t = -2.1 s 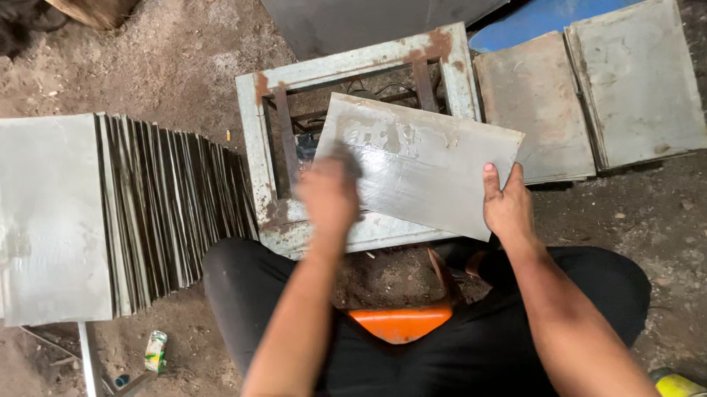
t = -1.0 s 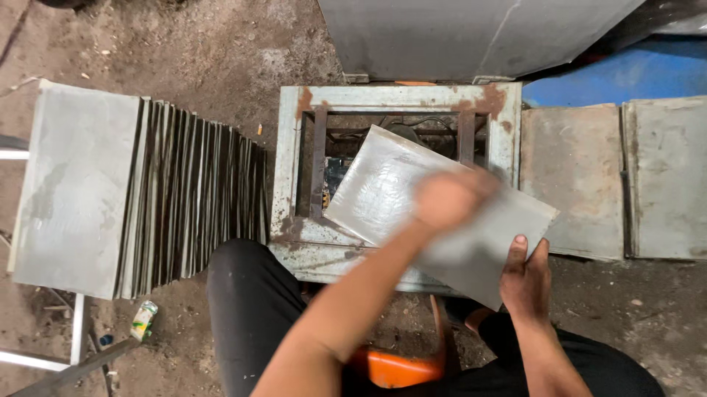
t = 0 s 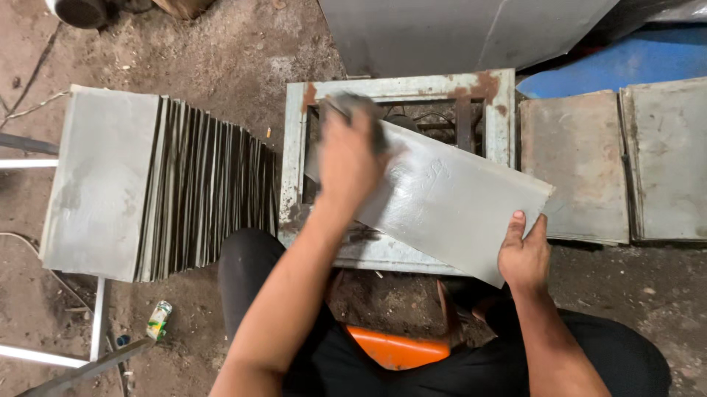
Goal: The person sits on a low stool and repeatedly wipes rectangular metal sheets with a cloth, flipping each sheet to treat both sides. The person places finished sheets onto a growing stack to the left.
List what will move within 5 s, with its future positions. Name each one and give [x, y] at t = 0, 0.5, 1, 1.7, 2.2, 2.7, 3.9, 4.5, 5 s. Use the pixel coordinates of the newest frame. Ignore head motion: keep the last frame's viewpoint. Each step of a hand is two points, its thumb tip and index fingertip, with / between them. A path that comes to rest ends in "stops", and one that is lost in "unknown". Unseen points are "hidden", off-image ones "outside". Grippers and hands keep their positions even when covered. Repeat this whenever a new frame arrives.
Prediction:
rectangular metal sheet: [422, 192] [441, 201] [443, 201] [446, 200] [442, 196] [441, 201] [449, 204] [432, 203] [409, 210]
gray wiping cloth: [353, 124] [465, 190] [357, 143] [356, 160] [480, 224] [385, 176] [367, 129] [337, 125] [421, 185]
left hand: [389, 145]/[360, 116] [496, 243]/[517, 220] [375, 166]/[365, 151] [397, 179]/[388, 165] [471, 241]/[460, 189] [396, 191]/[400, 178] [388, 130]/[385, 122] [356, 132]/[342, 114] [372, 241]/[355, 176]
right hand: [518, 213]/[528, 212] [523, 214]/[529, 212] [524, 215]/[531, 210] [529, 213]/[533, 210] [528, 213]/[529, 212] [527, 213]/[527, 211] [524, 216]/[524, 213] [513, 203]/[520, 194] [438, 188]/[474, 159]

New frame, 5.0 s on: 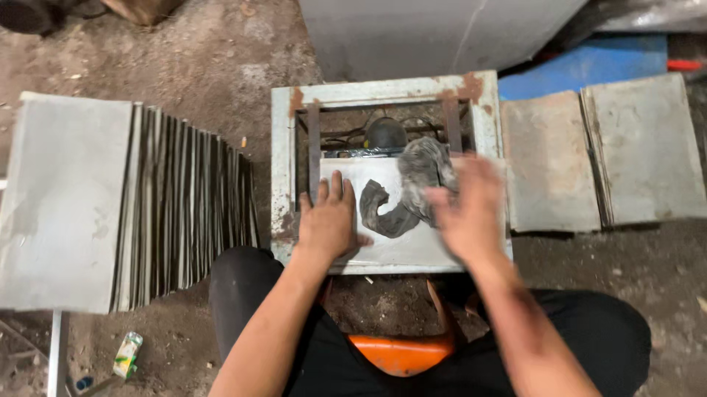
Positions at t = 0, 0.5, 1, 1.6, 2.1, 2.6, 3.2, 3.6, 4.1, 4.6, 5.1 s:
rectangular metal sheet: [411, 212] [411, 212] [411, 212] [411, 212] [409, 212] [426, 169] [423, 206] stops
gray wiping cloth: [414, 185] [500, 181] [491, 175] [417, 233] [565, 238] [585, 209] [494, 199] [487, 209] [472, 198] [485, 167] [517, 218]
left hand: [368, 246]/[346, 181] [369, 256]/[344, 184] [369, 256]/[344, 183] [367, 252]/[341, 178] [384, 230]/[384, 136] [342, 187]/[369, 167] [362, 263]/[340, 186] stops
right hand: [432, 187]/[464, 158] [521, 153]/[521, 151] [483, 169]/[490, 157] [404, 236]/[403, 236] [580, 214]/[584, 208] [624, 191]/[620, 191] [489, 186]/[500, 173] [486, 206]/[475, 198] [452, 195]/[452, 189] [463, 167]/[469, 155] [520, 215]/[518, 203]

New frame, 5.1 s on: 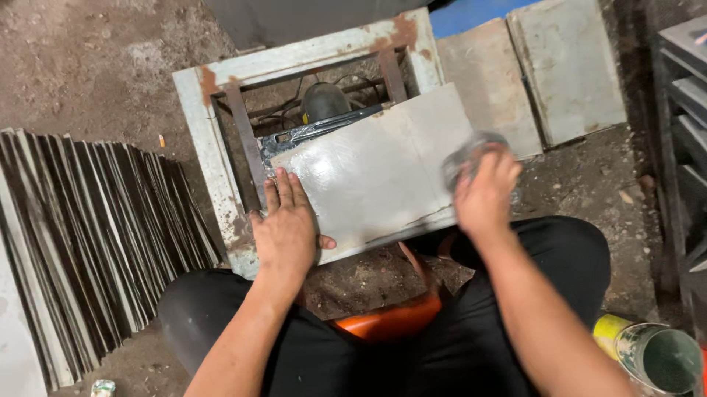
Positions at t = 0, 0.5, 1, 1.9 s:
gray wiping cloth: [473, 163] [356, 187] [334, 188] [383, 142]
left hand: [332, 250]/[287, 174] [325, 179]/[289, 150] [350, 195]/[342, 171] [414, 132]/[406, 123]
right hand: [475, 160]/[472, 148] [446, 129]/[453, 119] [443, 131]/[474, 140] [439, 132]/[470, 142]

